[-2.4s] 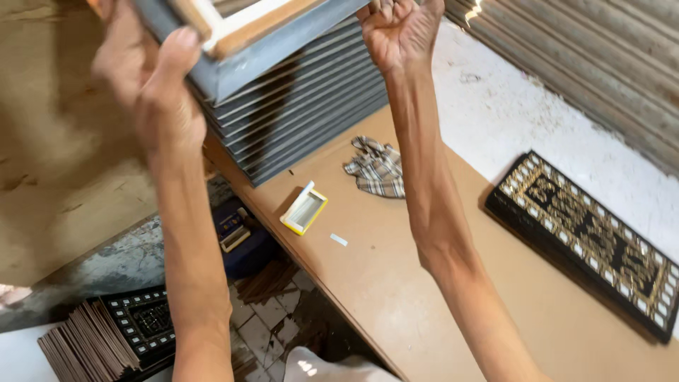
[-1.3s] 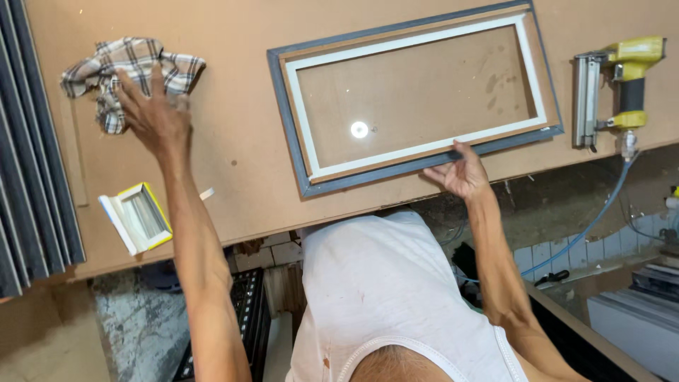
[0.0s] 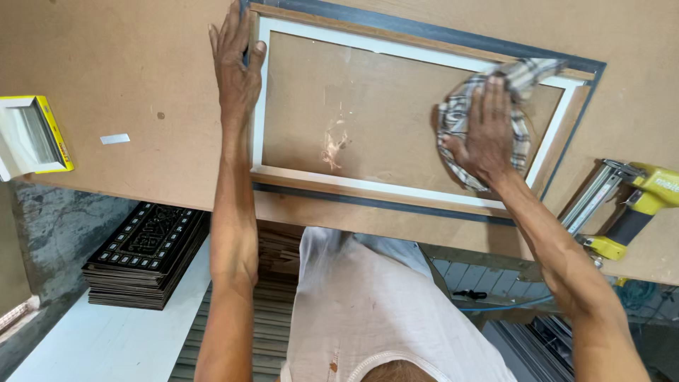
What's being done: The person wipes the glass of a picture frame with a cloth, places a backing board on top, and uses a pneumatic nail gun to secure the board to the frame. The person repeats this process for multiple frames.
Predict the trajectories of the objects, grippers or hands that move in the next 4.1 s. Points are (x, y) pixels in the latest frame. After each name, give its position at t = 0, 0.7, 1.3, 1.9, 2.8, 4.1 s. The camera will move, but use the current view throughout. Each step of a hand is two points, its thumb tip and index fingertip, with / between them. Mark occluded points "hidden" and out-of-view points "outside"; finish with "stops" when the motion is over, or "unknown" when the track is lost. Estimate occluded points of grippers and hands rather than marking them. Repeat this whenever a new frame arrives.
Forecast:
rectangular picture frame with glass: (414, 111) (409, 117) (408, 124) (414, 125) (408, 120) (412, 118)
plaid cloth: (486, 122) (353, 119) (341, 85) (322, 82) (505, 168) (424, 125)
left hand: (263, 40)/(250, 8) (276, 35)/(275, 18) (268, 42)/(267, 11) (262, 39)/(257, 10) (252, 45)/(241, 17) (331, 85)/(319, 30)
right hand: (440, 137)/(473, 86) (315, 174)/(311, 115) (312, 112)/(333, 56) (286, 113)/(306, 51) (465, 173)/(520, 152) (427, 112)/(427, 100)

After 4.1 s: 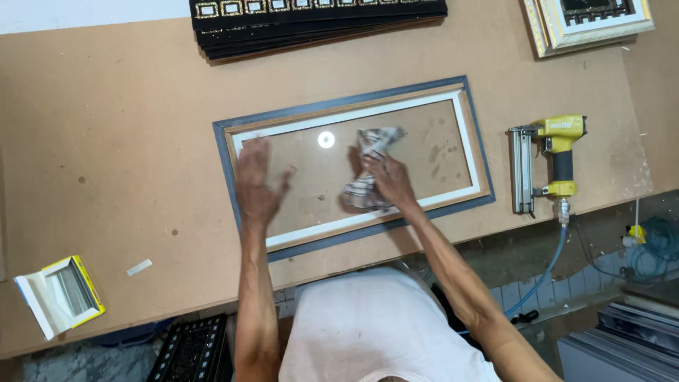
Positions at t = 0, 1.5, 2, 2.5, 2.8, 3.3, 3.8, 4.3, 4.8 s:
rectangular picture frame with glass: (359, 164) (359, 164) (359, 164) (359, 164) (359, 164) (359, 164) (359, 164) (355, 168) (353, 179)
plaid cloth: (371, 170) (102, 177) stops
backing board with black and gold calligraphy face: (318, 11) (329, 23) (343, 61) (348, 128) (348, 159) (351, 158) (354, 163) (349, 167) (348, 178)
left hand: (292, 171)/(269, 139) (153, 25)/(167, 42) (153, 93)/(164, 77) (233, 179)/(218, 159) (245, 209)/(227, 193) (249, 205)/(231, 191) (247, 207)/(230, 193) (268, 252)/(227, 223) (275, 264)/(230, 233)
right hand: (369, 161)/(365, 155) (475, 24)/(476, 10) (526, 14)/(485, 34) (494, 125)/(479, 105) (490, 166)/(485, 151) (487, 167)/(483, 154) (478, 172)/(480, 154) (466, 197)/(478, 167) (468, 206)/(478, 172)

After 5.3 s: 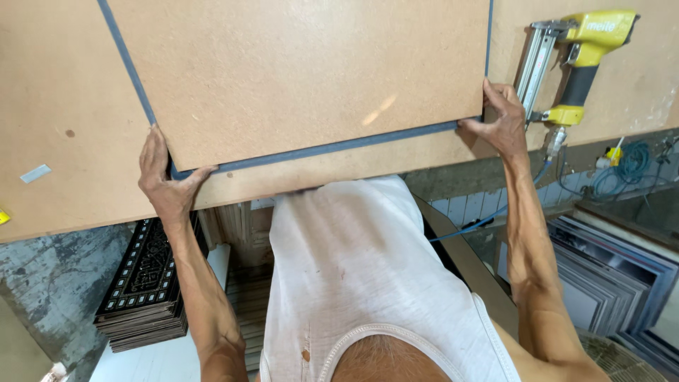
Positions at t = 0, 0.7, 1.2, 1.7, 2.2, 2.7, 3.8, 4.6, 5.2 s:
rectangular picture frame with glass: (313, 58) (320, 65) (322, 63) (311, 39) (311, 39) (311, 39) (316, 51) (323, 57) (323, 57)
backing board with black and gold calligraphy face: (313, 58) (320, 67) (322, 64) (312, 39) (306, 42) (317, 37) (314, 50) (316, 63) (316, 63)
yellow pneumatic nail gun: (573, 69) (573, 69) (573, 69) (573, 69) (573, 69) (573, 69) (573, 69) (573, 69) (591, 73)
left hand: (220, 172)/(161, 129) outside outside (335, 146)/(340, 116) (332, 134)/(335, 109) (245, 146)/(169, 113) outside (455, 35)/(460, 23) (476, 48)/outside
right hand: (461, 123)/(482, 79) outside outside (313, 3)/outside outside (213, 0)/outside (443, 125)/(461, 97) (505, 118)/(537, 95) (566, 121)/(568, 108)

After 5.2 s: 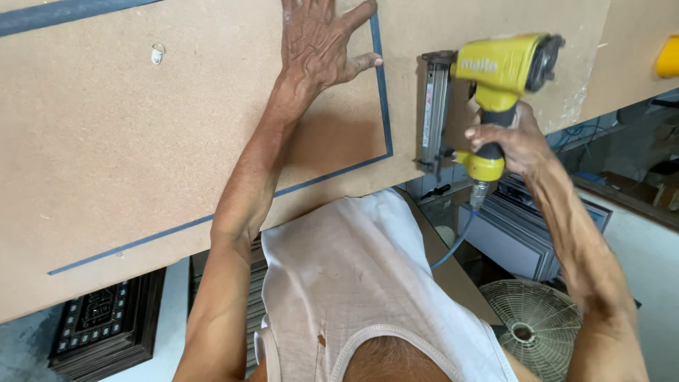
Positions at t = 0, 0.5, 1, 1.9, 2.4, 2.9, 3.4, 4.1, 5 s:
rectangular picture frame with glass: (180, 122) (180, 122) (180, 122) (180, 122) (180, 122) (171, 113) (197, 109) (181, 108) (154, 119)
backing board with black and gold calligraphy face: (180, 122) (180, 122) (180, 122) (180, 122) (180, 122) (180, 122) (197, 115) (191, 112) (185, 122)
yellow pneumatic nail gun: (490, 95) (434, 169) (435, 170) (442, 88) (475, 87) (450, 75) (485, 135) (415, 47) (397, 15)
left hand: (380, 63)/(373, 6) (379, 55)/(369, 25) (383, 52)/(371, 28) (353, 24)/(382, 16) (357, 2)/outside (224, 56)/(206, 1) (372, 76)/(388, 44) (52, 63)/(7, 37) (42, 90)/outside
right hand: (477, 135)/(480, 119) (452, 195)/(447, 159) (454, 197)/(450, 160) (466, 121)/(464, 82) (468, 121)/(467, 96) (449, 88)/(447, 57) (468, 163)/(469, 135) (412, 83)/(408, 70) (405, 63)/(401, 27)

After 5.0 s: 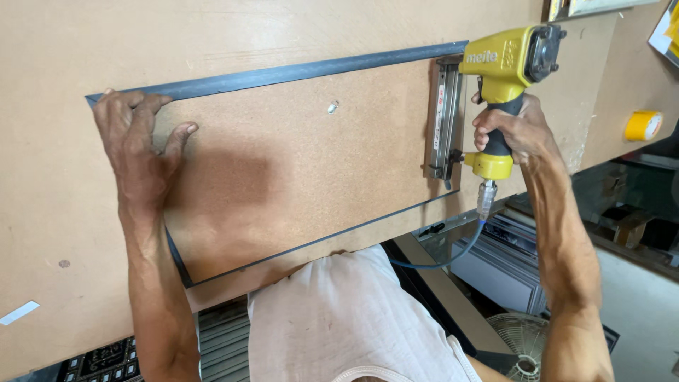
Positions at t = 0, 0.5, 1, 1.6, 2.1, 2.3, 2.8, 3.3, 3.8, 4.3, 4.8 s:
rectangular picture frame with glass: (302, 159) (281, 164) (276, 162) (277, 157) (279, 154) stops
yellow pneumatic nail gun: (493, 98) (422, 109) (412, 107) (299, 103) (294, 106) (263, 113) (215, 126) (261, 191) (251, 206) (337, 233) (337, 242)
left hand: (193, 132)/(166, 110) (211, 126)/(182, 101) (220, 120)/(189, 96) (236, 106)/(205, 78) (232, 111)/(178, 73) (225, 150)/(164, 123) (221, 158)/(186, 141) (230, 232)/(205, 220) (226, 230)/(214, 226) (239, 234)/(232, 225) (234, 231)/(238, 221)
right hand: (481, 127)/(476, 102) (415, 141)/(404, 113) (402, 146)/(393, 116) (307, 152)/(289, 119) (303, 158)/(287, 122) (286, 167)/(262, 129) (251, 179)/(227, 143) (288, 233)/(268, 200) (286, 245)/(263, 217) (354, 270)/(335, 245) (352, 276)/(336, 260)

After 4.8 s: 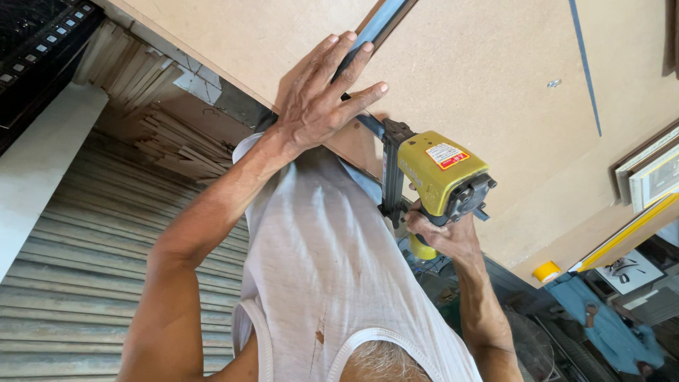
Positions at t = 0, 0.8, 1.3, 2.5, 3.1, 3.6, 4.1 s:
rectangular picture frame with glass: (483, 80) (483, 80) (483, 80) (483, 80) (498, 98) (669, 200) outside
backing board with black and gold calligraphy face: (483, 80) (483, 80) (483, 80) (483, 80) (511, 111) outside outside
yellow pneumatic nail gun: (433, 183) (476, 237) (486, 246) (527, 251) (559, 235) stops
left hand: (355, 90)/(386, 86) (421, 158)/(448, 151) (423, 156)/(445, 149) (454, 184)/(463, 173) outside outside outside
right hand: (414, 218)/(415, 195) (438, 255)/(445, 230) (448, 268)/(454, 242) (506, 257)/(508, 238) (544, 152)/(531, 150) (518, 251)/(517, 246) (594, 213)/(603, 200)

